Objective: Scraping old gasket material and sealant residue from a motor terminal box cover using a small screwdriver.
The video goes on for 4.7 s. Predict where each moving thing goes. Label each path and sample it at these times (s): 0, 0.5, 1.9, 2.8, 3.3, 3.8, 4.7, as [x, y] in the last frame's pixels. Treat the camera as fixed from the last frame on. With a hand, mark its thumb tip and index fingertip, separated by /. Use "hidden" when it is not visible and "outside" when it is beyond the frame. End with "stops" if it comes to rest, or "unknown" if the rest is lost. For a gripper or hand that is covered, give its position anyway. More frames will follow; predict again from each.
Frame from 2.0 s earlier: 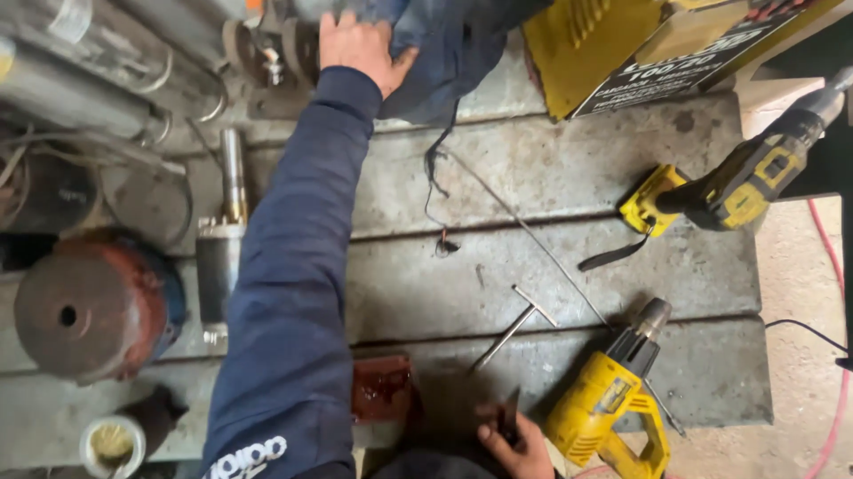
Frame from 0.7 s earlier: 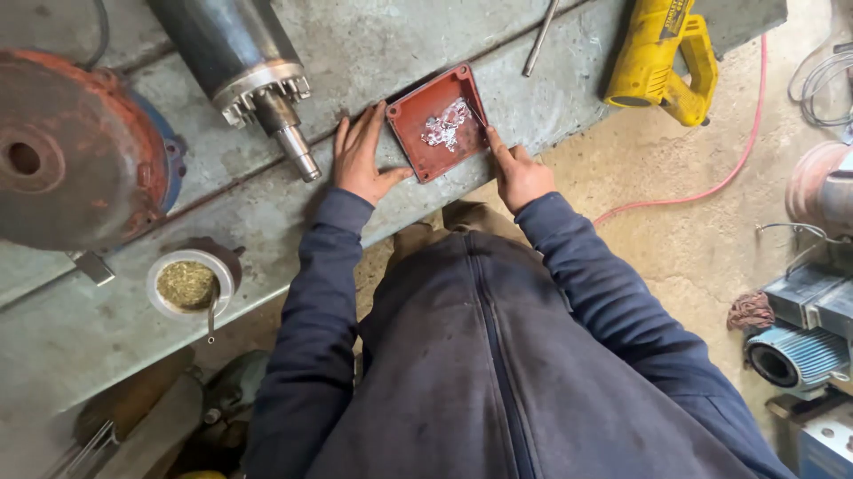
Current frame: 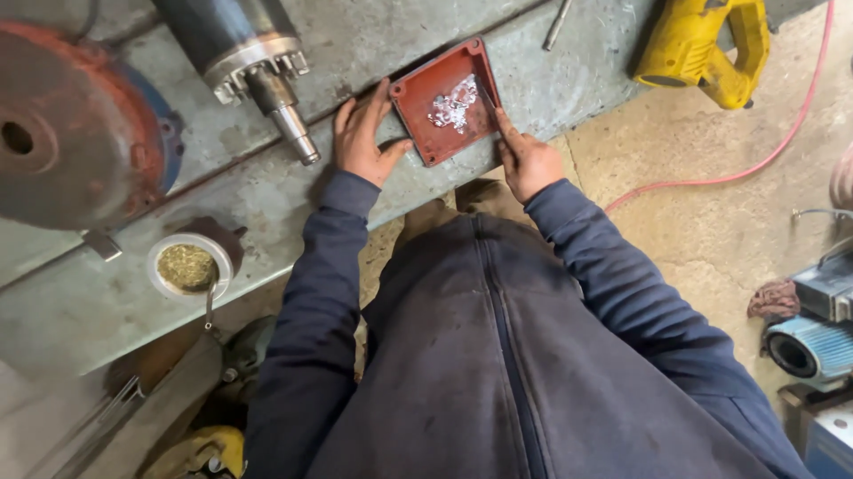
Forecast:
small dark-handled scraping knife: [497, 117] [477, 133] [486, 139] [467, 137] [485, 141] [483, 156] [472, 161]
right hand: [501, 148]/[499, 110] [484, 162]/[477, 125] [484, 163]/[477, 127] [478, 167]/[470, 129] [494, 170]/[490, 132] [489, 182]/[486, 150] [486, 188]/[480, 157]

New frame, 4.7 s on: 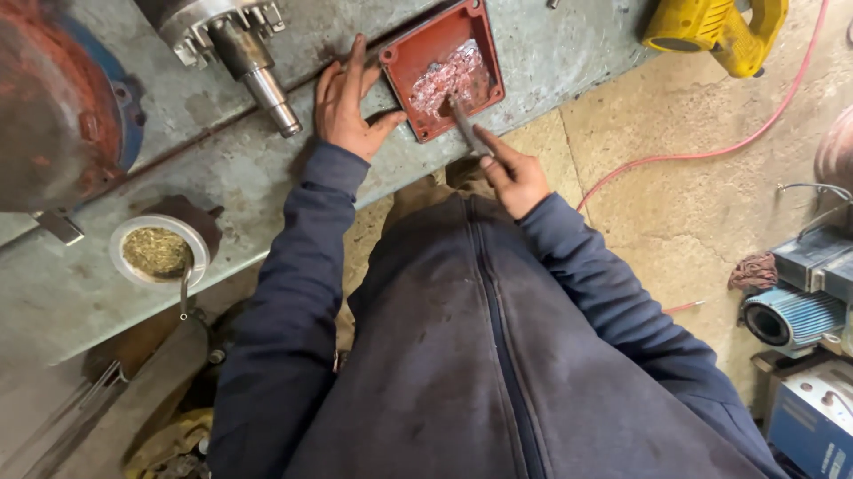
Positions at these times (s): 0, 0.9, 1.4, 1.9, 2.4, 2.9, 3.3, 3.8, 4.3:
small dark-handled scraping knife: [469, 133] [552, 146] outside [796, 1] [719, 50] [840, 60] [721, 88] [490, 72] [478, 64]
left hand: [403, 117]/[357, 38] [400, 121]/[362, 47] [421, 163]/[430, 149] [500, 219]/[492, 205] [502, 206]/[486, 193] [504, 208]/[492, 196] [475, 207]/[462, 214] [375, 113]/[342, 70] [398, 88]/[369, 52]
right hand: [484, 163]/[478, 128] [566, 182]/[553, 134] [845, 101]/[815, 80] [796, 16]/[767, 31] [738, 50]/[707, 60] outside/[814, 100] [738, 109]/[719, 80] [509, 123]/[495, 71] [488, 120]/[480, 68]

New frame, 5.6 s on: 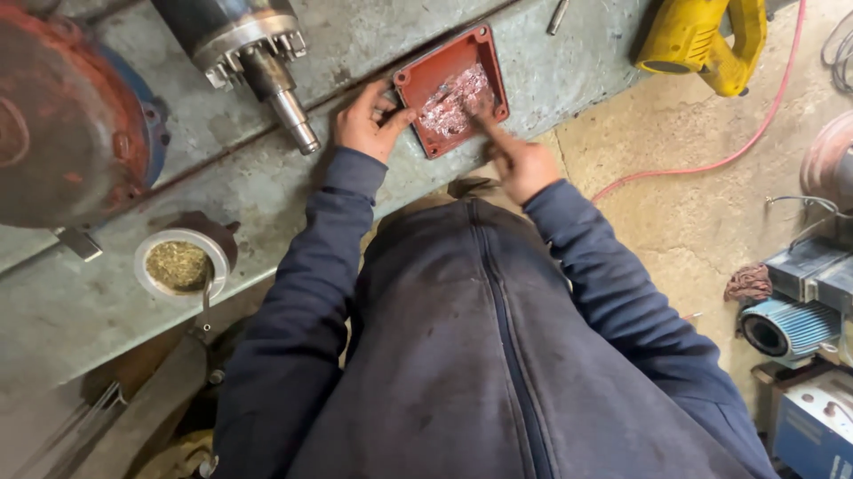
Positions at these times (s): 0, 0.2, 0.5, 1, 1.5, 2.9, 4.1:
small dark-handled scraping knife: [485, 128] [476, 142] [494, 142] [451, 156] [457, 164] [521, 175] [775, 18]
red square terminal box cover: [450, 90] [452, 92] [454, 94] [454, 95] [453, 98] [450, 96] [443, 112]
left hand: [414, 115]/[390, 83] [414, 112]/[392, 84] [413, 115]/[391, 83] [414, 113]/[391, 82] [414, 112]/[392, 70] [401, 108]/[381, 73] [440, 206]/[435, 205]
right hand: [494, 155]/[483, 113] [487, 170]/[475, 128] [496, 177]/[486, 136] [483, 191]/[470, 151] [483, 192]/[470, 153] [530, 181]/[501, 159] [766, 35]/[764, 24]

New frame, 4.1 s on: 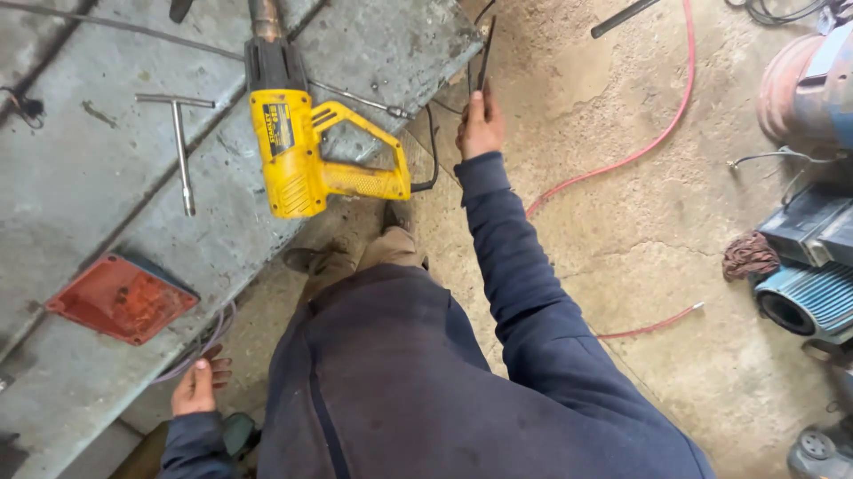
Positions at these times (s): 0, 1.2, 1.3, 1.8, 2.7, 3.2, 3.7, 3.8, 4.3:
small dark-handled scraping knife: [482, 73] outside [466, 14] [477, 21] [469, 19] [479, 56] [472, 50] [469, 59] [622, 172]
left hand: [201, 357]/[218, 347] [270, 367]/[271, 355] [269, 362]/[270, 351] [271, 357]/[271, 344] [243, 380]/[247, 373] [255, 338]/[259, 327] [261, 370]/[261, 358] [271, 374]/[271, 364] [347, 287]/[349, 286]
right hand: [476, 94]/[483, 78] [475, 34]/outside [459, 56]/[451, 19] [484, 28]/[472, 34] [468, 36]/[474, 18] [454, 68]/[461, 57] [453, 54]/[443, 58] [450, 67]/[441, 70] [632, 190]/[607, 190]

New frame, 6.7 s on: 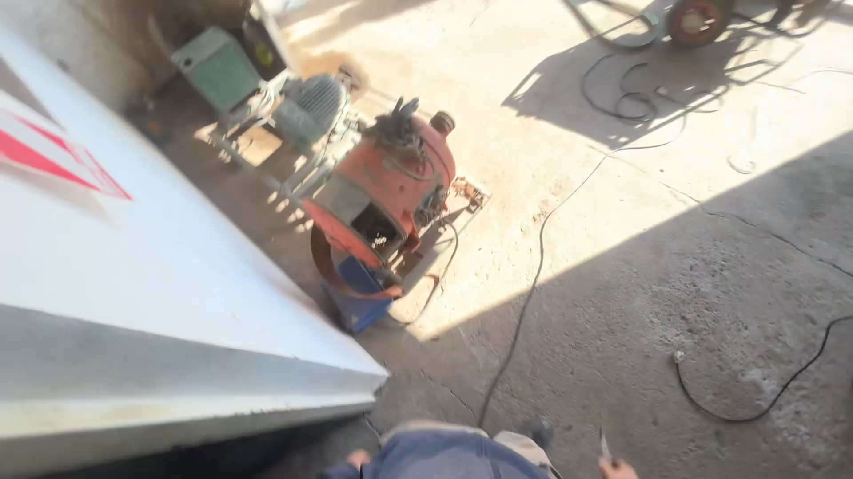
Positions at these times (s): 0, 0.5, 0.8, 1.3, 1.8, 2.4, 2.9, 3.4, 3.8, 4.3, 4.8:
small dark-handled scraping knife: [605, 450] [673, 317] [706, 250] [757, 148] [606, 206] [507, 345] outside outside outside outside outside
left hand: outside [517, 324]/[508, 343] [561, 248]/[552, 256] [634, 147]/[623, 164] [795, 331]/[761, 322] outside unknown
right hand: [601, 436]/[621, 440] [671, 318]/[679, 326] unknown

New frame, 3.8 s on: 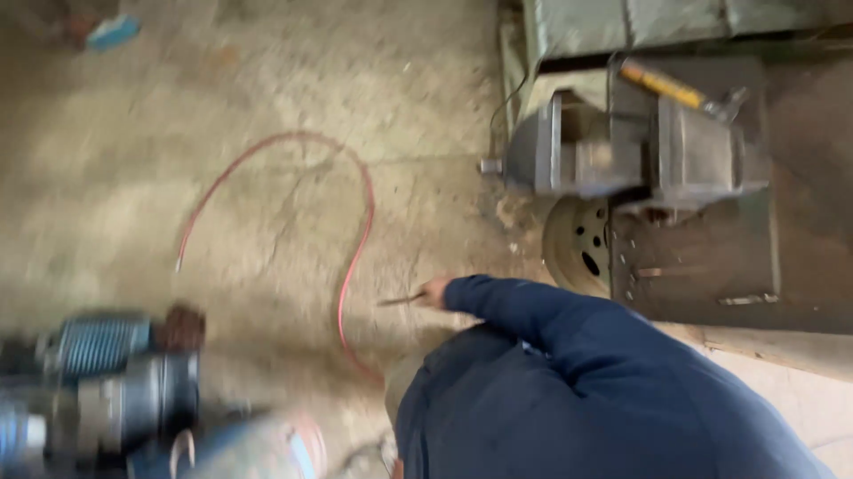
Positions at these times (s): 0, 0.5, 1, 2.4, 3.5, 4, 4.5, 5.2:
small dark-handled scraping knife: [404, 299] [431, 115] outside outside outside outside outside outside
left hand: [402, 449]/[420, 432] [219, 192]/[239, 195] outside/[312, 1] outside outside outside stops
right hand: [416, 306]/[420, 299] [390, 147]/[393, 150] outside outside outside outside outside outside

